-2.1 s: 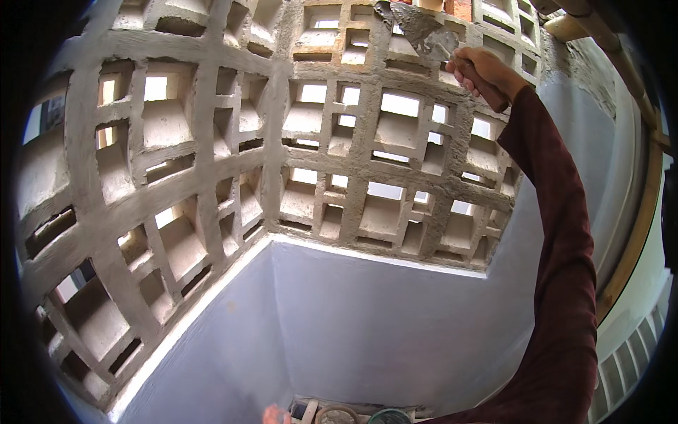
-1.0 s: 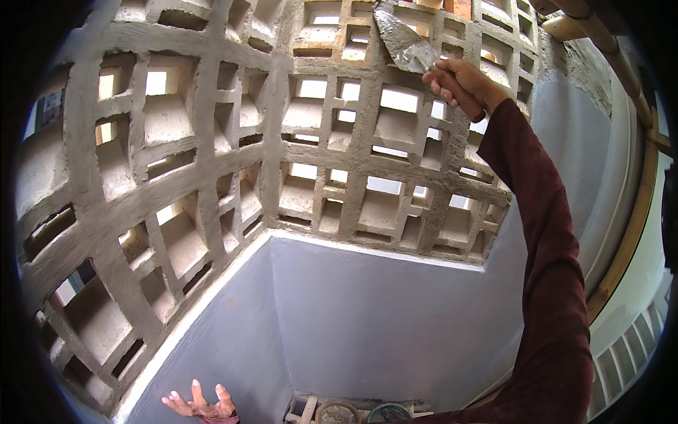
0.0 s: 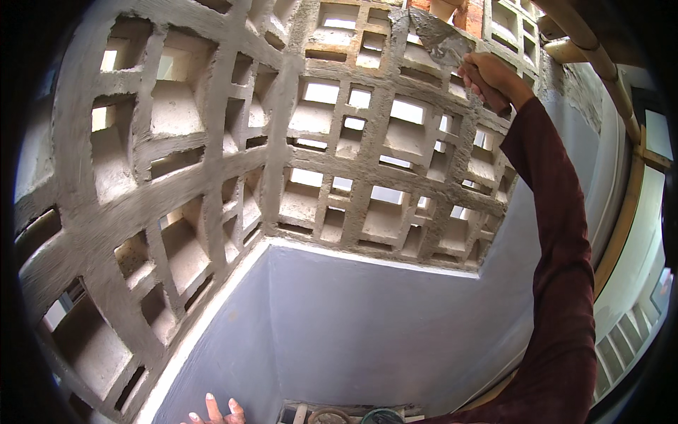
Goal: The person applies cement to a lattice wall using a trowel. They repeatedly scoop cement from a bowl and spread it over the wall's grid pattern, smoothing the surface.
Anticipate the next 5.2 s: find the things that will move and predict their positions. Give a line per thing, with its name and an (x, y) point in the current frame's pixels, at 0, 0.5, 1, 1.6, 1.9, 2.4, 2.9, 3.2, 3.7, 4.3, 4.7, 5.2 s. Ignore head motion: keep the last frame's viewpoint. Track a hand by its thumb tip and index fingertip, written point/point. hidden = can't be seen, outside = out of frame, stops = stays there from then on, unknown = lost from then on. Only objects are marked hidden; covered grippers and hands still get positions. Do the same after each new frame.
metal trowel with wooden handle: (447, 45) (427, 62) (424, 101) (431, 90) (447, 82) (441, 88) (451, 42) (423, 33) (445, 52) (442, 87) (434, 48) (438, 25)
left hand: (230, 403)/(222, 399) (230, 403)/(211, 397) (228, 403)/(208, 397) (229, 403)/(209, 396) (229, 403)/(208, 396) (228, 401)/(209, 395) (227, 402)/(208, 396) (232, 404)/(213, 398) (231, 405)/(212, 398) (226, 398)/(207, 391) (223, 396)/(203, 391) (225, 404)/(204, 400)
right hand: (465, 55)/(460, 73) (460, 66)/(450, 85) (453, 117)/(446, 133) (463, 98)/(470, 115) (473, 96)/(474, 113) (472, 105)/(479, 121) (475, 72)/(482, 72) (461, 52)/(460, 40) (488, 71)/(487, 59) (471, 95)/(481, 106) (459, 57)/(467, 71) (462, 27)/(473, 30)

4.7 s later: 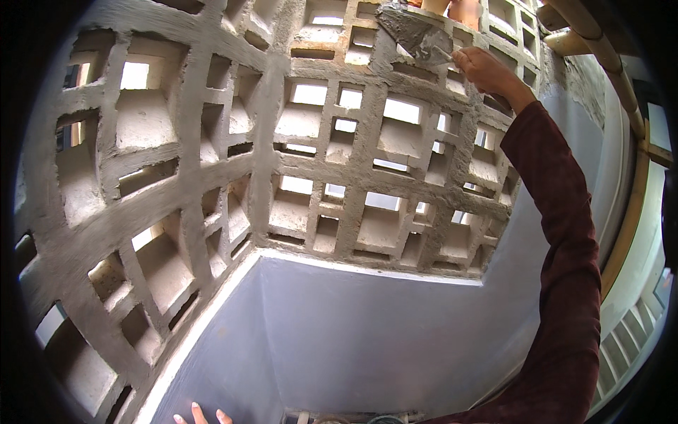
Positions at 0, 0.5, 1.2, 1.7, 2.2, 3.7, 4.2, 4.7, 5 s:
metal trowel with wooden handle: (429, 42) (432, 17) (435, 29) (437, 37) (452, 49) (422, 75) (425, 78) (413, 145) (429, 70)
left hand: (215, 411)/(195, 406) (217, 420)/(196, 415) (225, 420)/(211, 416) (225, 423)/(218, 418) (217, 419)/(197, 414) stops
right hand: (456, 52)/(465, 66) (458, 19)/(470, 21) outside (458, 43)/(464, 52) (474, 49)/(483, 68) (455, 74)/(464, 85) (449, 81)/(459, 93) (441, 146)/(453, 154) (452, 78)/(461, 91)

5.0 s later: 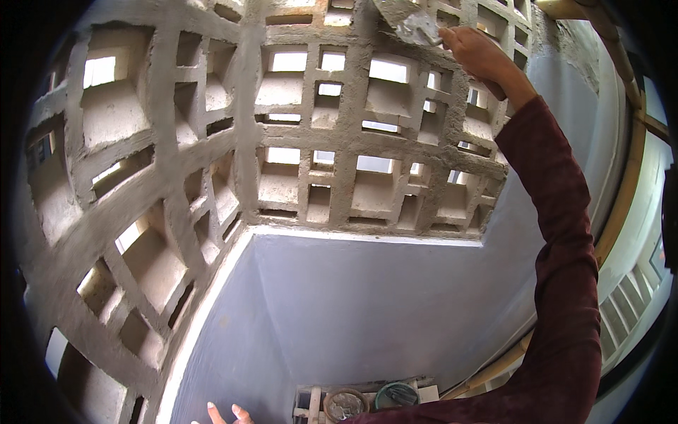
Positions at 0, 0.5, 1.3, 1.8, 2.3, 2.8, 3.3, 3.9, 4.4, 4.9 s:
metal trowel with wooden handle: (417, 28) (401, 59) (397, 113) outside (392, 155) (421, 413) outside (333, 415) (333, 413) (331, 421)
left hand: (232, 409)/(211, 406) (233, 408)/(212, 405) (236, 410)/(216, 406) (231, 406)/(214, 404) (233, 418)/(212, 414) outside outside outside stops
right hand: (443, 35)/(452, 49) (431, 70)/(444, 80) (427, 122)/(440, 126) outside/(453, 4) (427, 159)/(440, 162) outside outside (350, 413)/(350, 409) (350, 416)/(349, 411) (349, 423)/(347, 419)

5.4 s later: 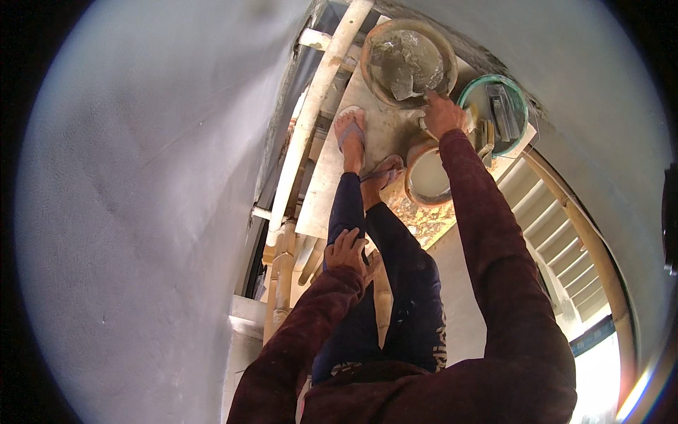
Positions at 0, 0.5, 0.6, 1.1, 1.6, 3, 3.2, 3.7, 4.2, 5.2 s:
metal trowel with wooden handle: (403, 82) (398, 88) (397, 90) (413, 109) (533, 217) hidden hidden hidden hidden hidden
left hand: (378, 260)/(364, 241) (374, 263)/(363, 246) (374, 263)/(363, 247) (365, 264)/(356, 250) (369, 243)/(361, 228) unknown
right hand: (427, 109)/(429, 97) (412, 119)/(417, 110) (409, 123)/(413, 116) (410, 136)/(417, 131) (517, 253)/(530, 236) unknown

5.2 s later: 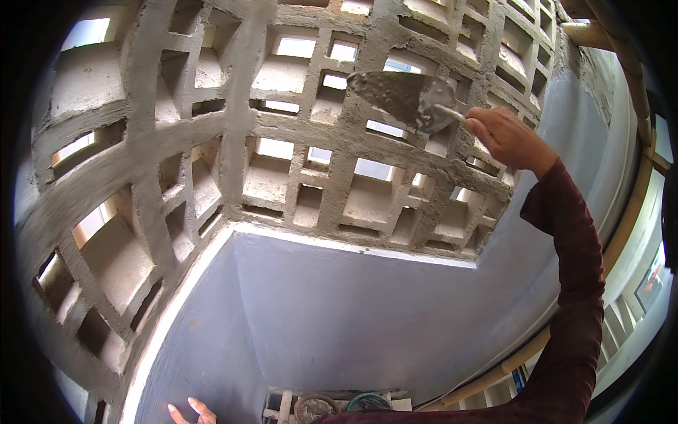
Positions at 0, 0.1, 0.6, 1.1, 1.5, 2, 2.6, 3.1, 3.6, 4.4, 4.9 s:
metal trowel with wooden handle: (426, 104) (424, 104) (418, 105) (433, 90) (437, 88) (430, 94) (456, 161) (462, 159) (424, 141) (408, 147) (455, 7)
right hand: (472, 122)/(477, 126) (467, 117)/(476, 123) (464, 120)/(474, 126) (478, 106)/(485, 110) (480, 103)/(487, 106) (472, 113)/(479, 116) (476, 207)/(485, 184) (472, 204)/(483, 184) (463, 169)/(467, 172) (449, 164)/(457, 167) (489, 33)/(492, 41)

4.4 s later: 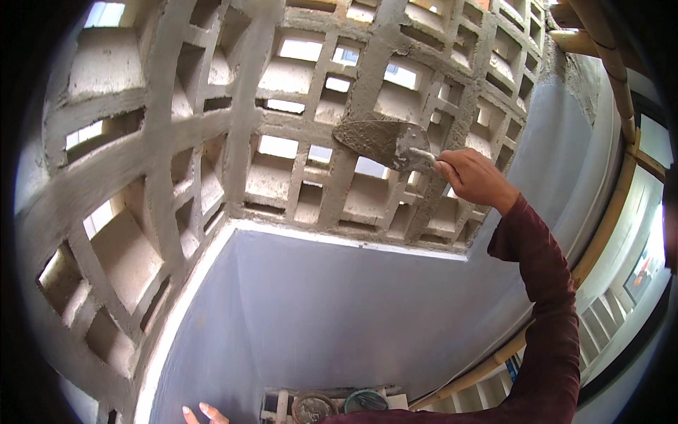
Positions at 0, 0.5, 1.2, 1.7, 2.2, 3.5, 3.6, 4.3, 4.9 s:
metal trowel with wooden handle: (406, 147) (453, 18) (450, 7) (402, 148) (397, 150) (472, 162) (455, 234) (348, 409) (323, 411)
left hand: (201, 407)/(185, 406) (203, 404)/(183, 406) (202, 406)/(181, 408) (206, 410)/(186, 410) (210, 411)/(188, 411) (203, 407)/(184, 408) (201, 407)/(181, 406) outside/(215, 419) outside
right hand: (444, 162)/(450, 166) (483, 44)/(485, 50) (479, 16)/(475, 35) (446, 152)/(449, 158) (433, 171)/(439, 184) (488, 200)/(481, 200) (464, 275)/(461, 274) (365, 420)/(367, 414) (340, 414)/(341, 410)

